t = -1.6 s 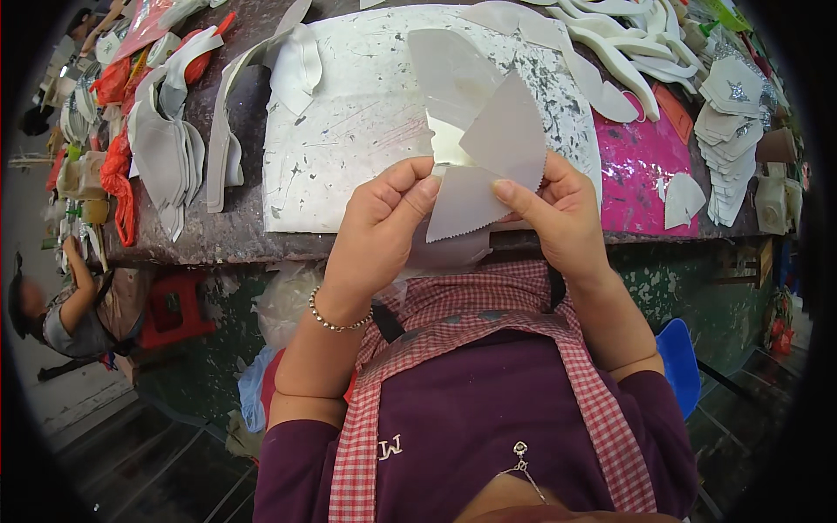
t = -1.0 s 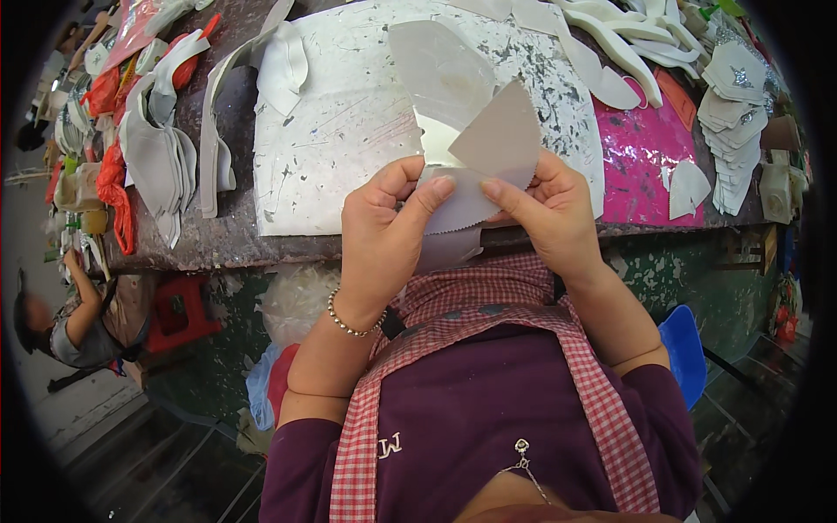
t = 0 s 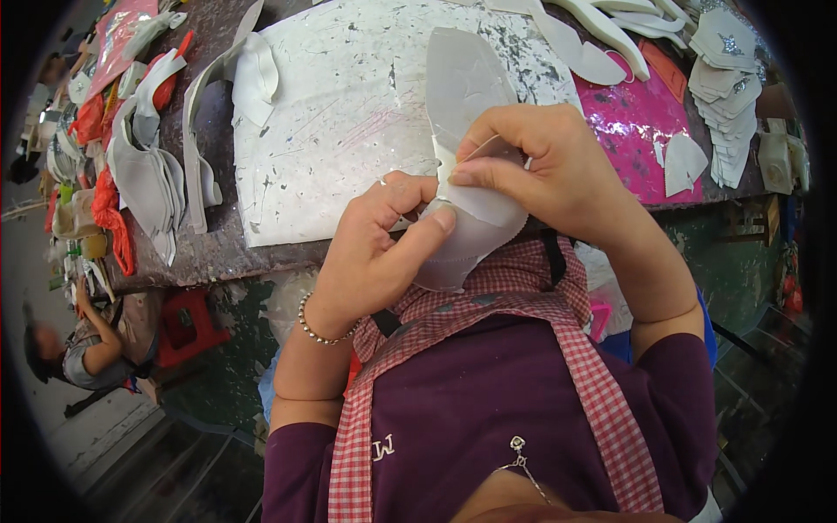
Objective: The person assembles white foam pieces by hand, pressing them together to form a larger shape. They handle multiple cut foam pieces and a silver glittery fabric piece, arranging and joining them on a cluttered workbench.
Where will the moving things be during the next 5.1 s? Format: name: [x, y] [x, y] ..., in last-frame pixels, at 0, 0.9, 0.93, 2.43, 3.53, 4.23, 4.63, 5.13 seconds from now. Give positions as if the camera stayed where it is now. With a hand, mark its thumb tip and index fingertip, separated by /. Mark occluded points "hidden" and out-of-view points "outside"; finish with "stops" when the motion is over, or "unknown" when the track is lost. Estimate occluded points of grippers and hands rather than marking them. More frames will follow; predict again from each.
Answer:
grey and white shoe upper with silver glitter: [468, 157] [505, 149] [508, 150] [506, 149] [513, 148] [472, 152] [451, 167] [457, 160]
grey semicircular reinforcement piece: [481, 207] [513, 190] [514, 189] [499, 181] [496, 195] [492, 202] [437, 165] [430, 151]
left hand: [451, 219]/[453, 205] [472, 219]/[470, 214] [475, 223]/[472, 215] [455, 213]/[453, 213] [464, 195]/[442, 194] [475, 167]/[465, 145] [414, 154]/[406, 128] [357, 164]/[342, 116]
right hand: [468, 172]/[472, 160] [516, 187]/[537, 132] [514, 186]/[533, 139] [525, 150]/[548, 125] [495, 201]/[489, 171] [484, 190]/[481, 161] [477, 185]/[469, 160] [486, 171]/[497, 137]

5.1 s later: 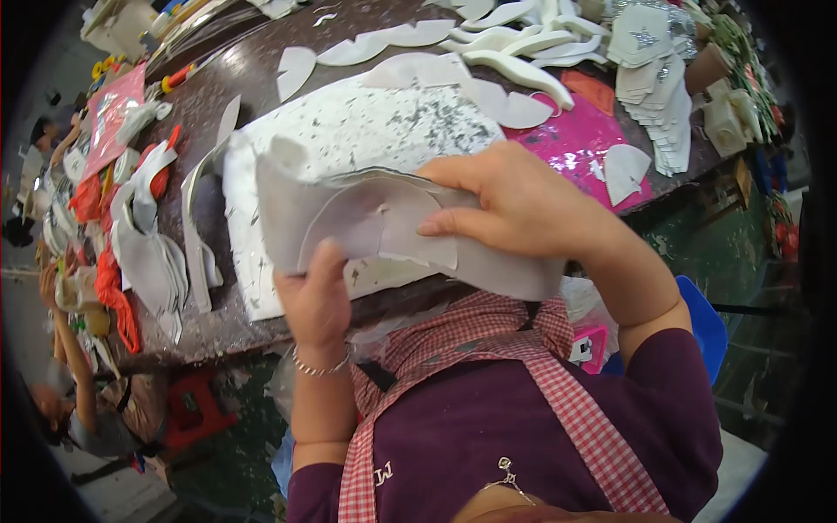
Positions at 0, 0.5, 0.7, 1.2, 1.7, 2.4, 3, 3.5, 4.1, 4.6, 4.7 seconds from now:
grey and white shoe upper with silver glitter: [399, 225] [347, 228] [347, 228] [347, 228] [347, 228] [347, 228] [347, 228] [347, 228] [440, 188] stops
grey semicircular reinforcement piece: [379, 222] [349, 221] [349, 221] [349, 221] [349, 221] [349, 221] [349, 221] [349, 221] [376, 264] stops
curved white foam strip: [519, 69] [503, 62] [540, 13] [495, 122] [622, 87] [495, 156] [361, 269] [427, 269] [388, 214] [395, 209] [394, 209]
curved white foam strip: hidden [501, 61] [532, 7] [464, 124] [517, 62] [515, 79] stops
left hand: [332, 241]/[316, 204] [332, 336]/[340, 319] [397, 332]/[399, 302] [477, 158]/[470, 143] [524, 47]/[514, 58] [461, 191]/[455, 144] [372, 245]/[382, 218] [412, 274]/[401, 264] [363, 216]/[378, 206] [381, 224]/[374, 204] [375, 222]/[369, 203]
right hand: [429, 230]/[436, 201] [507, 74]/[518, 63] [535, 43]/[540, 34] [489, 167]/[474, 146] [627, 102]/[609, 90] [484, 182]/[482, 171] [422, 261]/[418, 254] [438, 291]/[424, 270] [398, 224]/[390, 218] [397, 226]/[388, 215] [405, 232]/[400, 219]

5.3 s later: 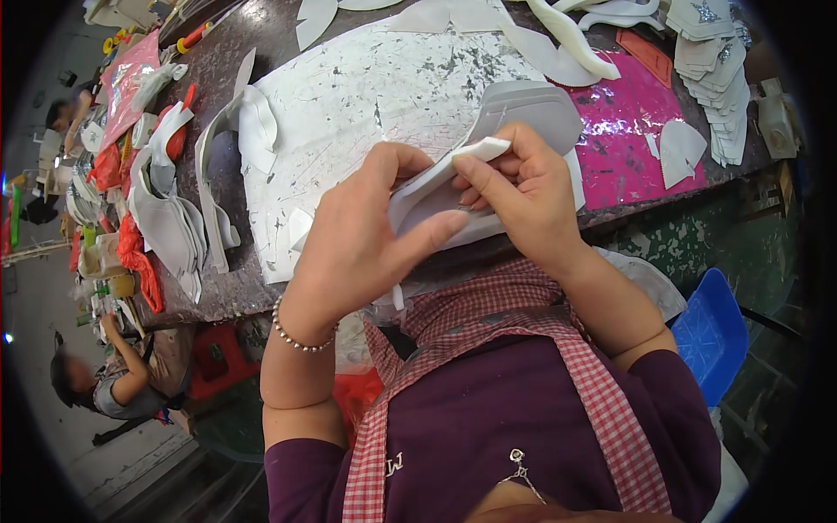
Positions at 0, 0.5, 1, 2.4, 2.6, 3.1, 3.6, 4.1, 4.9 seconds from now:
grey and white shoe upper with silver glitter: [458, 183] [462, 192] [489, 160] [349, 201] [348, 207] [256, 83] [242, 141] [384, 183] [473, 144]
grey semicircular reinforcement piece: [438, 203] [462, 197] [494, 166] hidden hidden [326, 130] [289, 219] hidden hidden
curved white foam strip: [425, 180] [457, 169] [465, 143] [392, 164] [391, 172] outside [375, 113] hidden hidden
left hand: [425, 184]/[435, 154] [431, 187]/[446, 159] [395, 189]/[409, 134] [380, 170]/[361, 155] [380, 172]/[352, 159] [333, 190]/[353, 147] [242, 174]/[277, 97] [282, 95]/[262, 55] [435, 157]/[422, 140]
right hand: [466, 164]/[473, 162] [490, 146]/[495, 120] [548, 151]/[554, 143] [409, 178]/[400, 155] [411, 185]/[396, 164] outside [359, 254]/[388, 61] [433, 177]/[402, 146] [505, 112]/[467, 89]

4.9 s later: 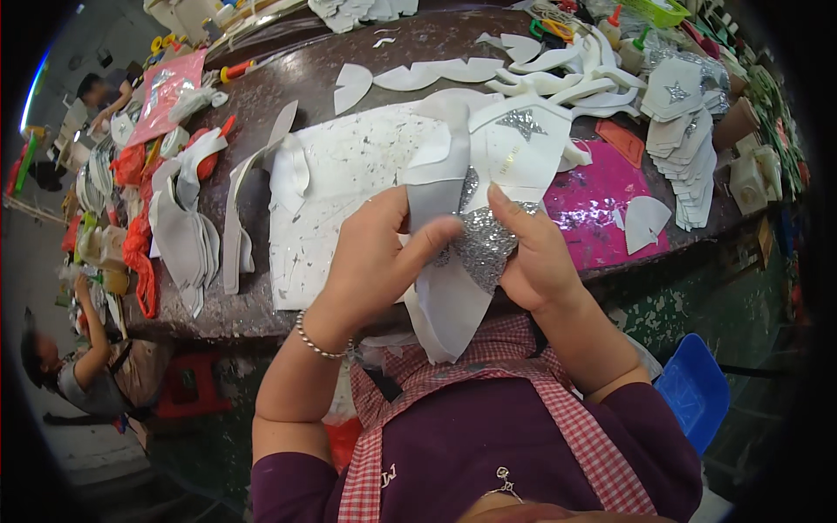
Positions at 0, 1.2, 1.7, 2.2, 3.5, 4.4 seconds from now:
grey and white shoe upper with silver glitter: [471, 209] [430, 224] [430, 215] [425, 211] [426, 231] [426, 234]
left hand: [441, 221]/[430, 207] [394, 190]/[401, 193] [362, 233]/[357, 230] [278, 260]/[264, 239] [386, 228]/[401, 225] [397, 235]/[408, 220]
right hand: [495, 190]/[469, 171] [475, 262]/[450, 206] [488, 207]/[472, 175] [474, 240]/[452, 196] [488, 206]/[451, 188] [464, 250]/[443, 206]

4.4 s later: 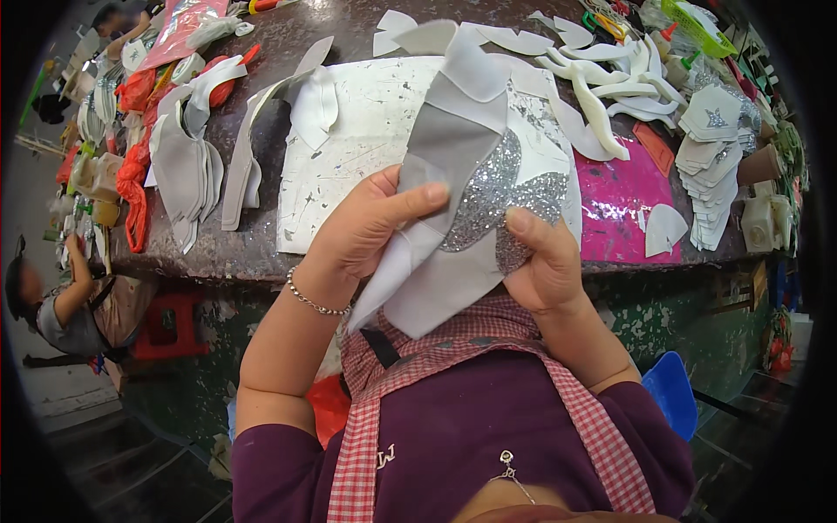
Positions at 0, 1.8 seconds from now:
grey and white shoe upper with silver glitter: [471, 190] [462, 170]
left hand: [440, 185]/[449, 172] [431, 169]/[430, 154]
right hand: [515, 214]/[492, 164] [489, 191]/[469, 137]

